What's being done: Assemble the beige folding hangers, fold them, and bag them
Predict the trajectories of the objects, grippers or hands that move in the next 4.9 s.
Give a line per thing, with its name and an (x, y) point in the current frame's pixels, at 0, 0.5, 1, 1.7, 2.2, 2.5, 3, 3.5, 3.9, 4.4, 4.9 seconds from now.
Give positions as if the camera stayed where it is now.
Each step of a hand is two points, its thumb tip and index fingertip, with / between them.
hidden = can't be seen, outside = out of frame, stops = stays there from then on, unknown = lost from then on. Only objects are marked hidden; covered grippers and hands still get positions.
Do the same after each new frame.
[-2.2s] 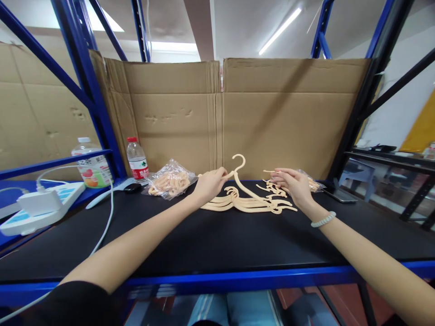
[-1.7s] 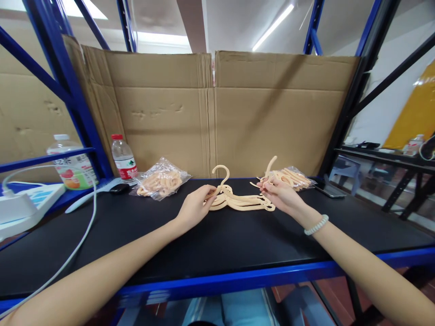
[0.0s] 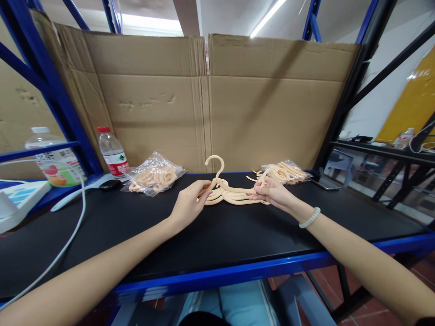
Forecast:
beige folding hanger: (219, 182) (213, 178) (225, 206) (226, 203) (223, 193) (224, 189) stops
beige folding hanger: (224, 198) (224, 198) (224, 198) (226, 198) (222, 189) (224, 187) stops
beige folding hanger: (225, 195) (225, 195) (225, 195) (226, 194) (222, 185) (224, 183) stops
beige folding hanger: (227, 191) (227, 191) (227, 191) (226, 190) (223, 183) (224, 180) stops
beige hanger end piece: (261, 185) (265, 176) (275, 203) (276, 199) (269, 191) stops
left hand: (211, 191)/(212, 186) (205, 187)/(205, 183) (212, 209)/(211, 211) (224, 212)/(221, 195) (223, 203)/(217, 189) (223, 199)/(218, 185) (222, 198)/(218, 185) (214, 195)/(208, 183) (209, 188)/(206, 181) (205, 185)/(204, 180) (205, 185)/(205, 181)
right hand: (251, 189)/(258, 186) (266, 173)/(263, 172) (276, 202)/(276, 200) (236, 208)/(236, 190) (230, 196)/(233, 183) (230, 192)/(233, 180) (230, 193)/(235, 180) (233, 192)/(236, 180) (242, 182)/(240, 175) (278, 184)/(268, 184) unknown

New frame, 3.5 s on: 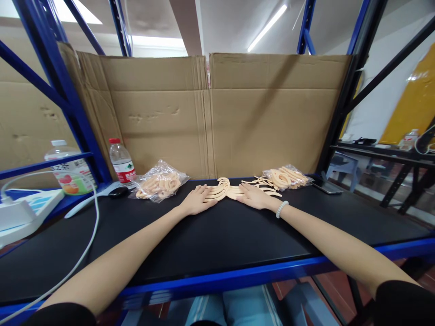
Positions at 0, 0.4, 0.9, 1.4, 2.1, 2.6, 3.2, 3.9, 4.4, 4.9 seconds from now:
beige folding hanger: (228, 195) (228, 195) (228, 195) (230, 196) (230, 196) (230, 195) (236, 192) (244, 185) (240, 189) (240, 190)
beige hanger end piece: (273, 194) (272, 194) (272, 195) (272, 195) (272, 194) (272, 194) (286, 201) (283, 197) stops
beige hanger end piece: hidden hidden hidden hidden (241, 180) (191, 185) (188, 187) (196, 188) (198, 191) (199, 192)
left hand: (217, 201)/(212, 188) (212, 193)/(209, 187) (208, 190)/(208, 186) (208, 191)/(209, 187) (227, 194)/(228, 193) (209, 186)/(206, 191) (207, 192)/(204, 193) (206, 195)/(202, 195) (209, 199)/(205, 200) (210, 205)/(203, 204)
right hand: (235, 197)/(239, 185) (244, 187)/(242, 181) (280, 188)/(271, 189) unknown

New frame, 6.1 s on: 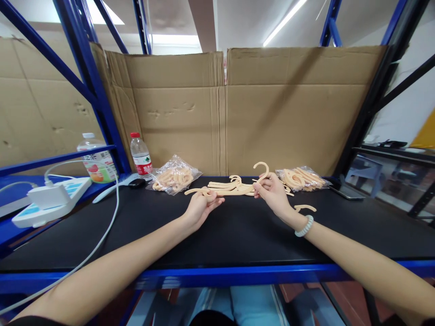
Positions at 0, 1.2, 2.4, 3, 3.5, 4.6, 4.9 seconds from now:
beige folding hanger: (258, 184) (248, 208) (245, 201) stops
beige folding hanger: (239, 188) (239, 188) (239, 188) (239, 188) (239, 188) (240, 186) (246, 174)
beige hanger end piece: (304, 208) (291, 198) (296, 204) stops
beige hanger end piece: (202, 192) (201, 199) (189, 208) (206, 210) stops
beige hanger end piece: hidden hidden hidden (283, 178) (266, 173) (203, 178) (200, 181)
left hand: (218, 194)/(214, 194) (222, 209)/(223, 211) (222, 208)/(223, 209) (222, 208)/(226, 209) (229, 204)/(231, 200) (219, 185)/(215, 185) (215, 182)/(211, 184)
right hand: (254, 183)/(261, 178) (288, 200)/(280, 197) (280, 181)/(283, 183) (284, 179)/(285, 182) (271, 171)/(270, 175) (251, 192)/(252, 193) (257, 182)/(255, 178)

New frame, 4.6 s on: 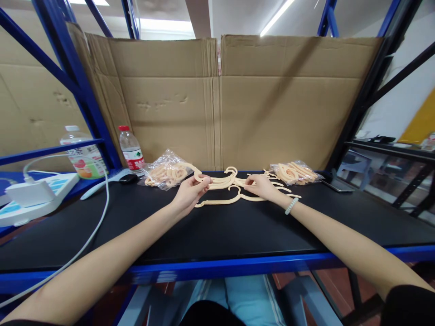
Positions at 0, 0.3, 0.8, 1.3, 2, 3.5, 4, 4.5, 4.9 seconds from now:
beige folding hanger: (235, 181) (240, 169) (246, 168) (248, 169) (248, 172) (239, 202) (240, 200) (237, 196) (238, 196)
beige hanger end piece: (197, 206) (197, 206) (197, 206) (197, 206) (197, 206) (197, 206) (185, 199) (193, 186) (196, 188)
beige hanger end piece: (196, 173) (193, 176) (198, 175) (197, 175) (198, 176) (185, 213) (181, 205) (186, 192) (195, 197)
left hand: (213, 179)/(209, 180) (208, 176)/(205, 179) (210, 180)/(206, 183) (209, 181)/(205, 183) (208, 181)/(204, 183) (231, 228)/(237, 232) (217, 206)/(224, 203) (206, 199)/(217, 200) (192, 184)/(203, 182)
right hand: (245, 186)/(246, 188) (251, 176)/(249, 173) (252, 177)/(251, 174) (253, 178)/(252, 175) (253, 178)/(252, 176) (253, 206)/(250, 205) (258, 206)/(253, 199) (259, 199)/(256, 198) (259, 198)/(256, 194)

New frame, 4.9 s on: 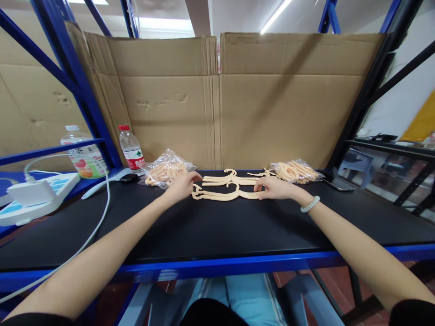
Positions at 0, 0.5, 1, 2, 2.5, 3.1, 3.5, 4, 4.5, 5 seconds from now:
beige folding hanger: (235, 180) (235, 180) (235, 180) (235, 180) (235, 180) (235, 180) (235, 180) (241, 156) (249, 171) (255, 170)
beige hanger end piece: (196, 187) (196, 194) hidden hidden (187, 190) stops
beige hanger end piece: (195, 196) (195, 199) hidden hidden (185, 195) stops
beige hanger end piece: hidden hidden hidden (271, 170) (250, 165) (212, 174) (199, 171) (189, 173) (193, 174) (197, 174)
left hand: (192, 183)/(203, 181) (192, 190)/(200, 191) (209, 192)/(212, 191) (210, 194)/(214, 194) (219, 191)/(221, 187) (219, 184)/(214, 185) (208, 175)/(202, 178) (204, 176)/(200, 174) (208, 176)/(203, 180) (210, 177)/(207, 182)
right hand: (260, 197)/(256, 193) (259, 196)/(259, 196) (277, 171)/(272, 170) (271, 169)/(271, 171) (249, 167)/(247, 161) (242, 178)/(237, 178) (242, 184)/(243, 184) (252, 167)/(252, 166) (254, 180)/(254, 183) (256, 177)/(261, 183)

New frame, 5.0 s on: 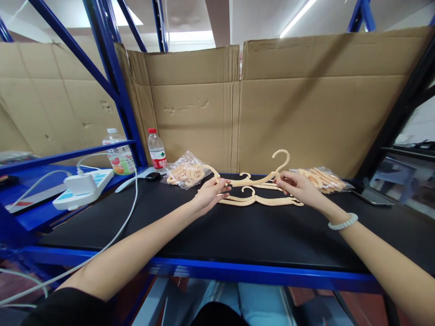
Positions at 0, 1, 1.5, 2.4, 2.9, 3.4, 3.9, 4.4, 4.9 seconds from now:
beige folding hanger: (275, 175) (274, 178) (271, 181) (271, 181) (270, 175) (259, 197) (259, 205) (255, 203) (256, 200)
beige hanger end piece: (216, 176) (220, 178) (220, 176) (222, 177) (215, 182) (209, 205) (199, 209) (199, 198) (201, 197)
left hand: (228, 179)/(225, 183) (236, 189)/(226, 188) (232, 186)/(224, 186) (233, 188)/(225, 187) (230, 184)/(223, 185) (255, 239)/(249, 236) (237, 211)/(239, 213) (229, 204)/(235, 201) (231, 201)/(239, 197)
right hand: (276, 182)/(281, 188) (272, 185)/(271, 187) (271, 185)/(269, 187) (271, 186)/(268, 186) (272, 182)/(271, 178) (265, 197)/(263, 196) (271, 210)/(267, 207) (266, 203)/(259, 195) (263, 204)/(255, 193)

